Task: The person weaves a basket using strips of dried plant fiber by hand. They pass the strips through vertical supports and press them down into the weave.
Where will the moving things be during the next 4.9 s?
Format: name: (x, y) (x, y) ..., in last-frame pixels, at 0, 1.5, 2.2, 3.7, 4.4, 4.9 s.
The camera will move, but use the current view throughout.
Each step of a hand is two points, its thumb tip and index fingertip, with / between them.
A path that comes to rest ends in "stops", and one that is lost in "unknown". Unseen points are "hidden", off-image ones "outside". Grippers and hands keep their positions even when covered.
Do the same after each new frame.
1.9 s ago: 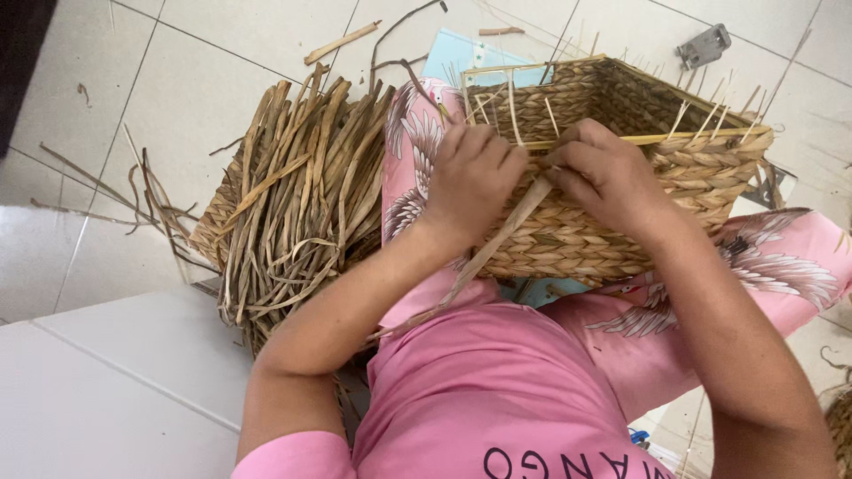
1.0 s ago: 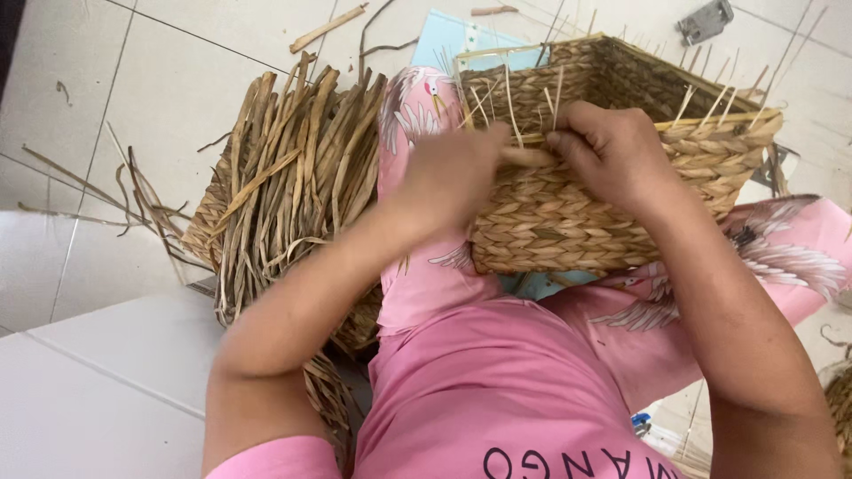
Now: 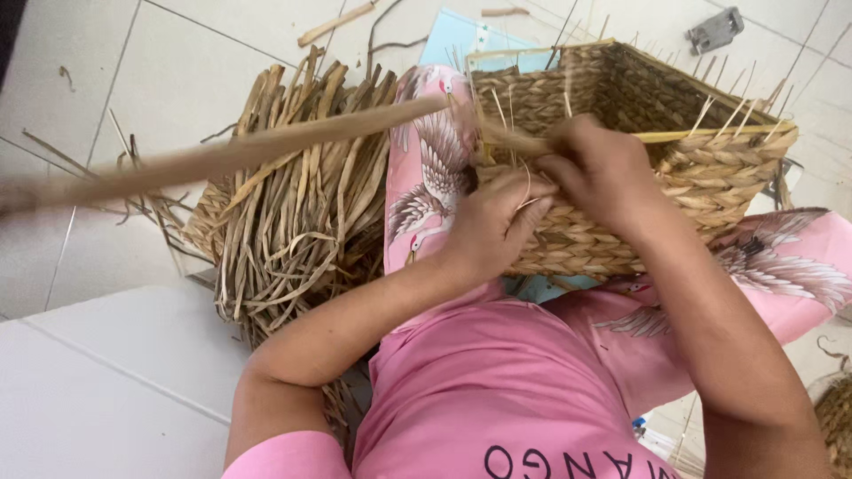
pale dried fiber strip: (293, 137) (348, 211) (353, 213) (474, 257) stops
short dark fiber strip: hidden hidden (461, 161) (436, 175) stops
long golden fiber strip: hidden hidden hidden hidden (539, 197) (479, 181)
left hand: (555, 198)/(555, 185) (499, 171)/(478, 166) (529, 174)/(522, 133) (380, 139)/(376, 142) (417, 223)/(442, 198) (344, 194)/(347, 180)
right hand: (548, 164)/(558, 152) (557, 147)/(565, 141) (549, 179)/(543, 174) (600, 158)/(604, 144) (624, 200)/(629, 196) (684, 165)/(669, 185)

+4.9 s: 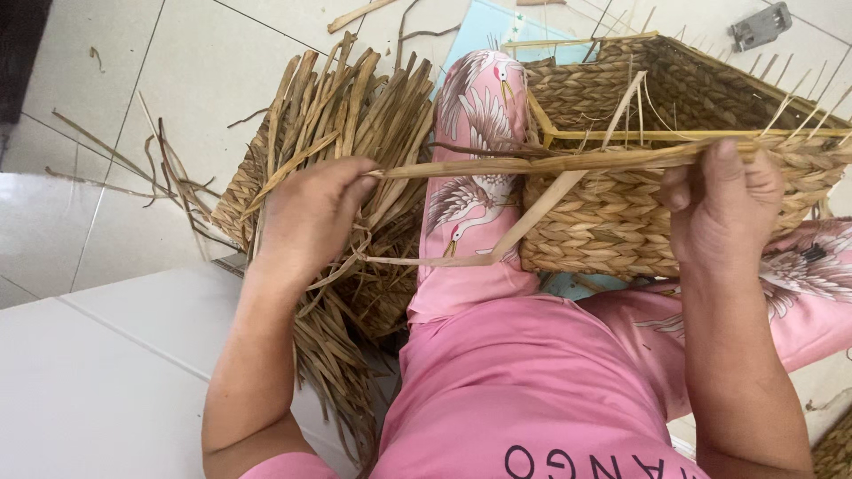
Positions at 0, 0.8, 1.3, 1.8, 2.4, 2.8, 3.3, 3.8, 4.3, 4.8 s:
pale dried fiber strip: (506, 247) (506, 247) (506, 247) (506, 247) (506, 247) (506, 247) (506, 247) (506, 247) (538, 174) (528, 174)
short dark fiber strip: (486, 150) (479, 152) (475, 151) (481, 146) (476, 150) (462, 159) (450, 167) (456, 141) hidden hidden
long golden fiber strip: (546, 164) (357, 146) (343, 147) stops
long wide tan fiber strip: hidden hidden hidden (405, 74) (536, 177) (396, 201) (420, 194) (428, 215) (353, 163) (394, 68)
left hand: (372, 180)/(375, 166) (221, 177)/(224, 192) (413, 163)/(400, 168) (374, 147)/(385, 141) (418, 206)/(426, 191) (538, 177)/(542, 149) (569, 185)/(573, 161) (574, 178)/(561, 163) (542, 141)/(533, 136) (511, 168)/(515, 150)
right hand: (729, 156)/(709, 176) (583, 180)/(570, 171) (556, 202)/(548, 196) (570, 183)/(559, 175) (649, 174)/(657, 148) (625, 171)/(625, 155) (570, 189)/(577, 186) (584, 149)/(583, 144) (583, 140)/(593, 143) (540, 159)/(556, 153)

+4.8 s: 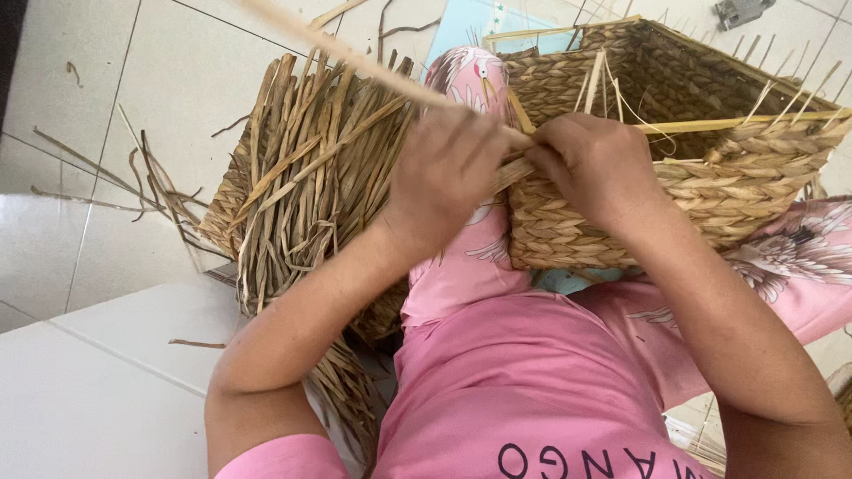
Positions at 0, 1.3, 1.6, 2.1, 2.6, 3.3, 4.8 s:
pale dried fiber strip: (513, 173) (462, 223) stops
long wide tan fiber strip: (373, 69) (648, 278) (487, 238) (700, 166) (704, 153) (672, 132) (373, 158)
left hand: (496, 166)/(500, 148) (516, 139)/(510, 113) (514, 130)/(508, 117) (502, 142)/(494, 135) (495, 144)/(492, 137) (447, 134)/(442, 121) (392, 169)/(385, 170)
right hand: (526, 155)/(542, 148) (546, 149)/(548, 129) (523, 162)/(531, 143) (560, 158)/(562, 147) (603, 144)/(603, 139) (621, 141)/(618, 128) (541, 127)/(518, 118)

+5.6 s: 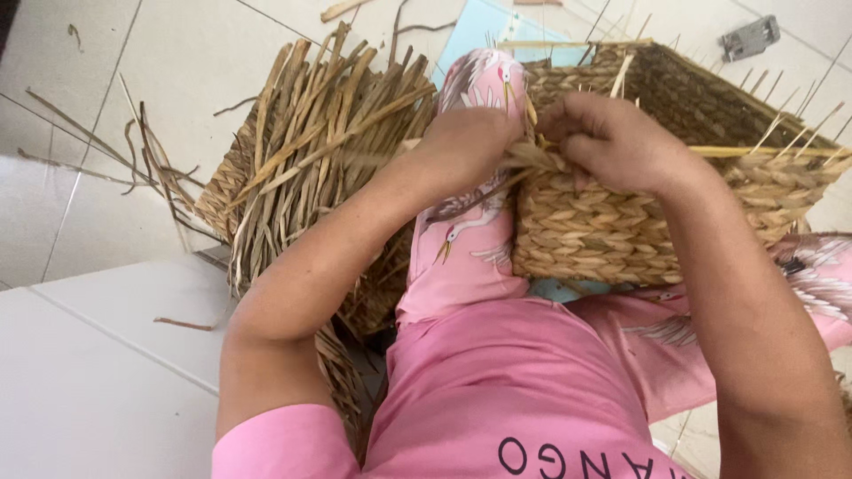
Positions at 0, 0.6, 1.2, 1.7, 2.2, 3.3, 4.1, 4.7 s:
rectangular woven basket: (668, 165) (671, 166) (675, 167) (674, 169) (676, 167) (694, 189) (598, 171) (602, 168)
pale dried fiber strip: (406, 149) (471, 259) (372, 202) (372, 175) (472, 169) (636, 273) (594, 275) (593, 281)
long wide tan fiber strip: (526, 154) (443, 158) (543, 154) (534, 162) (490, 144) (696, 155) (630, 119) (645, 105)
left hand: (503, 144)/(502, 137) (546, 192)/(536, 207) (516, 172)/(541, 141) (515, 158)/(504, 151) (479, 152)/(468, 134) (667, 115)/(662, 115) (607, 155)/(595, 145) (672, 164)/(725, 132)
right hand: (565, 145)/(541, 130) (567, 148)/(544, 135) (569, 150)/(545, 125) (570, 150)/(545, 124) (520, 165)/(532, 160) (774, 281)/(787, 279) (704, 250)/(711, 251) (698, 269)/(709, 262)

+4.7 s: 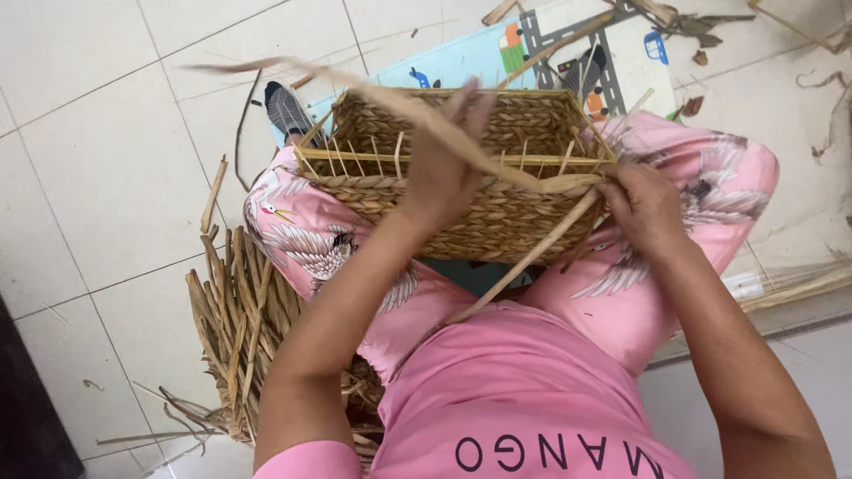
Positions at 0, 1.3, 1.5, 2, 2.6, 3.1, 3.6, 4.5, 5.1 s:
pale dried fiber strip: (530, 258) (538, 252) (513, 278) (588, 186) (422, 170) (454, 116) (561, 178) (426, 175) (370, 160)
long wide tan fiber strip: (426, 117) (368, 216) (366, 220) (366, 222) (370, 212) (372, 213) (351, 231) (351, 235) (380, 184)
left hand: (482, 145)/(486, 99) (566, 187)/(572, 178) (577, 217)/(559, 211) (581, 222)/(578, 212) (556, 195)/(556, 184) (545, 220)/(547, 207) (565, 197)/(559, 191) (539, 202)/(547, 187) (518, 175)/(520, 167)
right hand: (601, 182)/(605, 168) (602, 161)/(599, 158) (599, 165)/(597, 163) (593, 170)/(591, 169) (571, 187)/(577, 172) (571, 179)/(583, 174) (582, 186)/(584, 171) (572, 168)/(571, 164) (544, 185)/(554, 171)

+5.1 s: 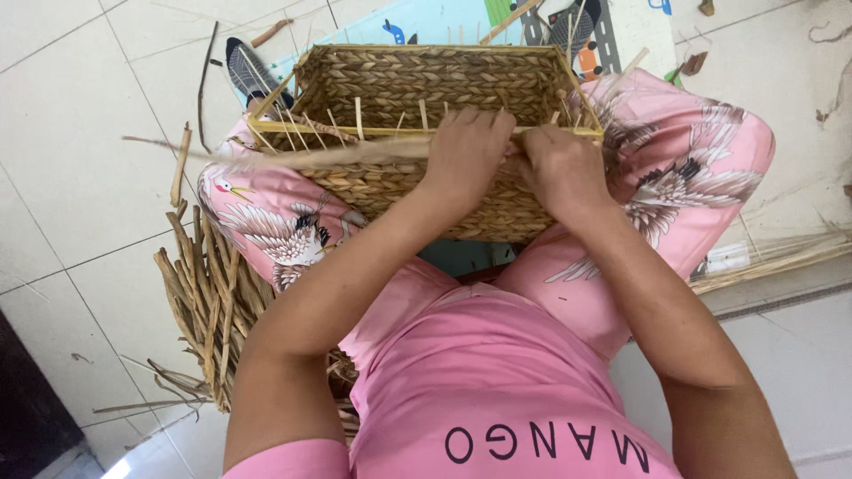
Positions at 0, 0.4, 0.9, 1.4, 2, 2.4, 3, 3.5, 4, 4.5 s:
pale dried fiber strip: (326, 129) (510, 183) (508, 201) (484, 228) (520, 148) (397, 97) (398, 105) (390, 141) (484, 136) (490, 172)
long wide tan fiber strip: (339, 156) (409, 63) (332, 187) (304, 183) (308, 181) (305, 182) (321, 186) (320, 184) (333, 153) (363, 92)
left hand: (491, 146)/(493, 137) (477, 214)/(477, 206) (531, 179)/(535, 177) (493, 160)/(504, 148) (496, 155)/(498, 135) (484, 153)/(485, 140) (509, 166)/(505, 158) (479, 188)/(469, 153) (457, 150)/(460, 128) (476, 220)/(472, 186)
right hand: (517, 158)/(527, 142) (534, 147)/(546, 140) (541, 160)/(545, 145) (535, 145)/(534, 142) (536, 138)/(536, 133) (506, 146)/(510, 136) (511, 143)/(515, 138) (515, 126)/(514, 119) (484, 144)/(494, 132) (500, 142)/(506, 135)

